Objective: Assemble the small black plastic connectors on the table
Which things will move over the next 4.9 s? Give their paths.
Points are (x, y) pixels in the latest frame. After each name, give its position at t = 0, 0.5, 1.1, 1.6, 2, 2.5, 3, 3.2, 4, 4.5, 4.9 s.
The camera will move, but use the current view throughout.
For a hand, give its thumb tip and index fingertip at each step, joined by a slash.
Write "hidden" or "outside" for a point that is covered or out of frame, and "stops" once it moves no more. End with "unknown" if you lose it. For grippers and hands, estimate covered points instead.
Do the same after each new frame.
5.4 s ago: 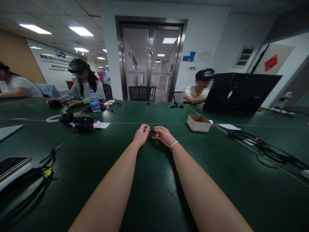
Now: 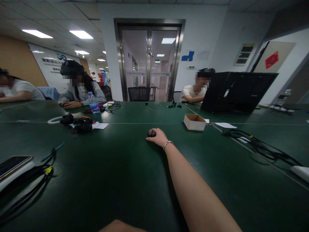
right hand: (147, 139)/(149, 133) (146, 139)/(151, 137) (149, 136)/(150, 134) (150, 132)/(150, 130) (153, 131)/(152, 127) (152, 131)/(153, 128) (152, 128)/(153, 128) (152, 128)/(153, 130) stops

